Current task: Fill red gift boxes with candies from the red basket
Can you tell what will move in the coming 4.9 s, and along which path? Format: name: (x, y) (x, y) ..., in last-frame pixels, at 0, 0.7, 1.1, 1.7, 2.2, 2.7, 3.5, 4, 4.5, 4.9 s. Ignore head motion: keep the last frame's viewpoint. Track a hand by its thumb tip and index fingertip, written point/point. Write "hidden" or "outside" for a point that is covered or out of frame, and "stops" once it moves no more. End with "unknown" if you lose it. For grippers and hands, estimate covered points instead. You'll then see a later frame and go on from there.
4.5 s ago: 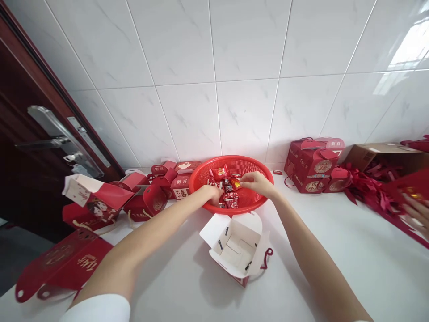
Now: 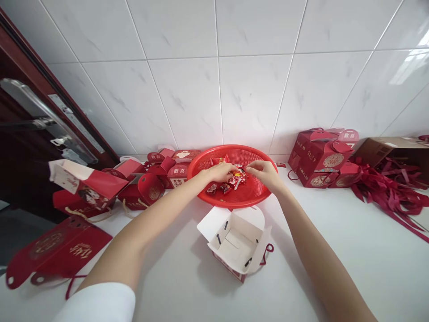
handful of red wrapped candies: (235, 174) (242, 162) (245, 165) (248, 163) (248, 162) (249, 161) (248, 162) (252, 161) (259, 159) (258, 159)
left hand: (230, 176)/(239, 176) (246, 166)/(240, 164) (231, 193)/(235, 187) (221, 177)/(228, 177) (225, 184)/(229, 180) (221, 179)/(219, 176) (237, 154)/(243, 157) (251, 151)/(248, 159) (238, 164)/(241, 164) (231, 172)/(232, 174)
right hand: (246, 169)/(245, 171) (241, 170)/(246, 161) (246, 170)/(249, 167) (249, 168)/(249, 164) (249, 167)/(249, 164) (249, 164)/(251, 163) (250, 158)/(250, 160) (253, 156)/(250, 155) (261, 154)/(259, 154) (260, 154)/(257, 154)

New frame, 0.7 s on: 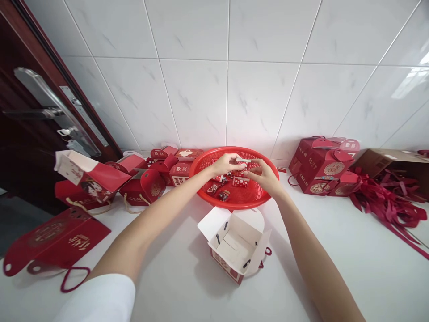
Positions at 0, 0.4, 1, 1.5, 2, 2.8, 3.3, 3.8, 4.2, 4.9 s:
handful of red wrapped candies: (243, 165) (246, 167) (249, 165) (249, 165) (251, 164) (249, 164) (254, 164) (261, 162) stops
left hand: (248, 168)/(242, 166) (231, 194)/(235, 188) (222, 178)/(229, 178) (225, 185)/(229, 182) (221, 180)/(219, 176) (239, 156)/(245, 159) (254, 154)/(251, 161) (239, 166)/(242, 166) (232, 174)/(232, 176) (228, 184)/(228, 179)
right hand: (243, 172)/(247, 164) (248, 172)/(251, 169) (251, 170)/(251, 166) (250, 169)/(251, 167) (251, 167)/(253, 166) (253, 160)/(252, 163) (255, 159)/(252, 158) (263, 157)/(261, 157) (262, 157)/(260, 157) (260, 157)/(258, 157)

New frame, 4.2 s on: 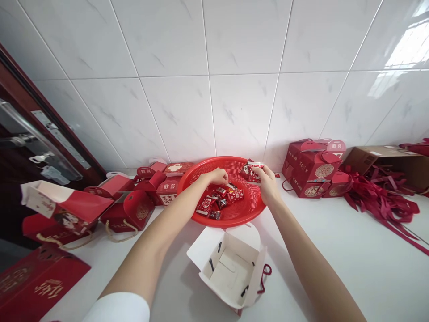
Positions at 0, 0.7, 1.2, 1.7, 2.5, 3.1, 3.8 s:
handful of red wrapped candies: (251, 172) (250, 173) (248, 170) (246, 173) (242, 174) (244, 177) (242, 208)
left hand: (226, 185)/(226, 187) (223, 196)/(222, 191) (231, 182)/(226, 181) (225, 174)/(221, 175) (227, 173)/(226, 172) (234, 185)/(233, 179) (212, 201)/(213, 203)
right hand: (253, 167)/(251, 167) (250, 168)/(249, 167) (250, 166)/(249, 167) (245, 166)/(244, 169) (240, 166)/(237, 169) (241, 174)/(240, 177) (238, 213)/(249, 220)

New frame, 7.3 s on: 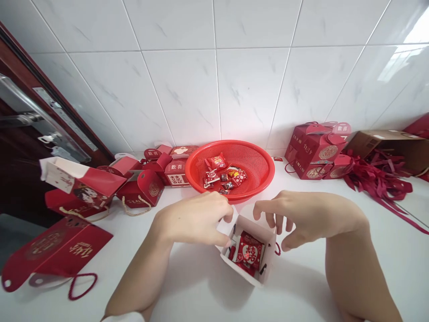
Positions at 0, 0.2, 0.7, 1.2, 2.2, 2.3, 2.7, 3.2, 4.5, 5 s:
small red gift box with cord handles: (247, 250) (250, 253) (246, 250) (247, 246) (267, 241) (269, 241) (276, 241) (276, 237) (347, 198) (349, 166)
left hand: (227, 240)/(222, 229) (249, 270)/(248, 255) (247, 248)/(234, 240) (252, 250)/(253, 225) (274, 234)/(258, 223) (278, 234)/(262, 223) (273, 244)/(272, 213) (249, 229)/(256, 225) (265, 192)/(268, 181) (254, 189)/(258, 186)
right hand: (285, 248)/(262, 228) (274, 234)/(265, 215) (260, 225)/(255, 218) (260, 239)/(264, 237) (288, 204)/(295, 211) (284, 211)/(287, 215) (275, 225)/(276, 228) (273, 222)/(281, 224) (364, 156)/(364, 160) (350, 147)/(347, 148)

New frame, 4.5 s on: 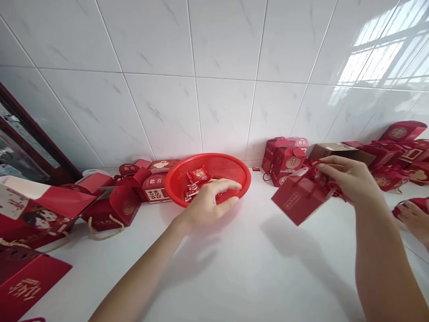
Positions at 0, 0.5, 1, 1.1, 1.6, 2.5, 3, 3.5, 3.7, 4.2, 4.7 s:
small red gift box with cord handles: (301, 198) (309, 173) (305, 174) stops
small red gift box with cord handles: (156, 188) (156, 188) (156, 188) (156, 188) (156, 188) (140, 226) (234, 248) (230, 237) (223, 238) (220, 246) (219, 250)
left hand: (240, 199)/(243, 189) (233, 197)/(236, 195) (208, 204)/(213, 202) (198, 202)/(203, 201) (35, 170)/(30, 160) (137, 204)/(145, 207) (217, 249)/(230, 261) (234, 270)/(226, 282) (235, 265)/(231, 273) (221, 276)/(214, 243) (217, 283)/(225, 226)
right hand: (311, 165)/(314, 167) (310, 157)/(308, 158) unknown

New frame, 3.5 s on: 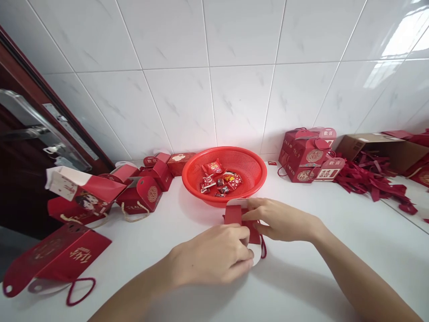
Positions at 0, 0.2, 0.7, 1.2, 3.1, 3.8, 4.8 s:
small red gift box with cord handles: (243, 229) (237, 229) (234, 237) (233, 240) (219, 240) stops
left hand: (248, 261)/(239, 271) (249, 256)/(244, 263) (235, 265)/(228, 234) (231, 271)/(239, 219) unknown
right hand: (257, 223)/(246, 231) (255, 224)/(238, 227) (243, 242)/(240, 238) (260, 251)/(252, 240) (234, 179)/(234, 180) (236, 171)/(235, 169) (236, 172)/(236, 173)

